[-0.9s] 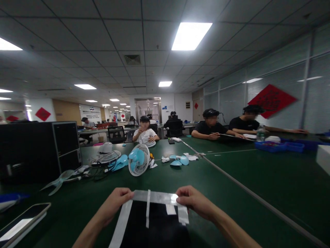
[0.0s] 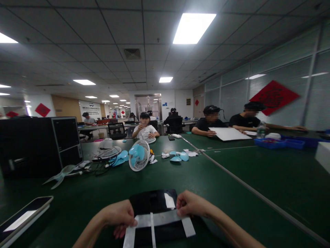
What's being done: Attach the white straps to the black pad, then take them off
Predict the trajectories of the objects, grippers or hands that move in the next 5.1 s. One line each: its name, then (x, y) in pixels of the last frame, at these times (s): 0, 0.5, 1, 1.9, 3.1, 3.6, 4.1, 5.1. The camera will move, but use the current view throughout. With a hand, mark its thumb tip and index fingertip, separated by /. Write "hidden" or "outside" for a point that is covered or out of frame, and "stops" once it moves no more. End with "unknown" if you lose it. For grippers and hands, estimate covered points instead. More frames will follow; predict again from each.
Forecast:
white joined straps: (156, 219) (156, 219) (157, 219) (156, 217) (156, 217) (157, 217) (157, 216) (232, 192)
left hand: (138, 224)/(127, 229) (137, 225)/(127, 227) (139, 222)/(149, 220) (147, 223)/(152, 228) (145, 224)/(153, 227) (148, 225)/(152, 228) (147, 224)/(153, 228) (130, 197)/(127, 203)
right hand: (181, 215)/(178, 211) (180, 215)/(177, 213) (181, 218)/(179, 213) (160, 247)/(149, 236) outside/(148, 234) outside/(150, 237) (163, 247)/(155, 238) (171, 204)/(166, 201)

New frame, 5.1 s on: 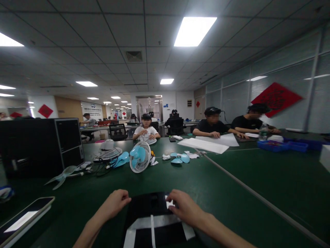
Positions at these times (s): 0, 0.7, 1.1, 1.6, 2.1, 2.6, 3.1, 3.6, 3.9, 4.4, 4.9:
black pad: (156, 220) (159, 217) (205, 195) (247, 206) stops
white joined straps: (156, 221) (156, 221) (156, 221) (156, 221) (156, 221) (156, 221) (235, 192) (208, 160) (202, 160) (193, 174) (193, 173)
left hand: (130, 199)/(127, 205) (120, 197)/(115, 191) stops
right hand: (171, 207)/(167, 204) (159, 200)/(157, 195) (205, 180)/(205, 181) (249, 191)/(250, 195) (256, 205)/(261, 211) (255, 216)/(254, 210) (254, 205)/(249, 205) (220, 171)/(217, 171) (207, 172)/(204, 173) (201, 182)/(201, 180) (247, 190)/(249, 192)

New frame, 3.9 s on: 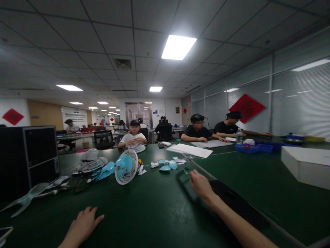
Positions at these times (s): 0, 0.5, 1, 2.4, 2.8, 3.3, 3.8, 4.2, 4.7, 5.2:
black pad: (228, 205) (228, 205) (229, 205) (144, 222) stops
white joined straps: (188, 166) (179, 181) (179, 179) (179, 179) (179, 179) (180, 181) (182, 179) (191, 162) (149, 182) (145, 204)
left hand: (101, 216)/(96, 209) (102, 215)/(97, 208) (102, 215)/(96, 209) (125, 216)/(123, 199) (129, 221)/(129, 201) (129, 220)/(128, 201) (128, 219)/(127, 200) (129, 220)/(128, 200) (116, 185)/(119, 181) (129, 205)/(125, 214)
right hand: (193, 178)/(190, 178) (188, 188)/(188, 185) (228, 192)/(229, 193) (142, 203)/(140, 196) (169, 191)/(168, 186) (186, 191)/(186, 189) (192, 186)/(191, 188) (199, 169)/(198, 170) (173, 185)/(173, 188) (170, 201)/(171, 206)

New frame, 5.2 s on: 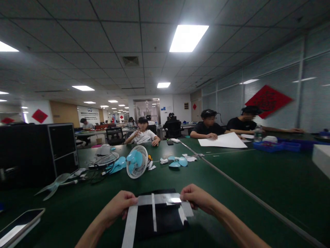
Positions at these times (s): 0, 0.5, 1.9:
white joined straps: (157, 199) (157, 216) (158, 216)
left hand: (141, 198)/(137, 207) (142, 214)/(133, 222) (141, 219)/(150, 215)
right hand: (180, 198)/(182, 202) (181, 213)/(181, 214) (180, 214)/(180, 211)

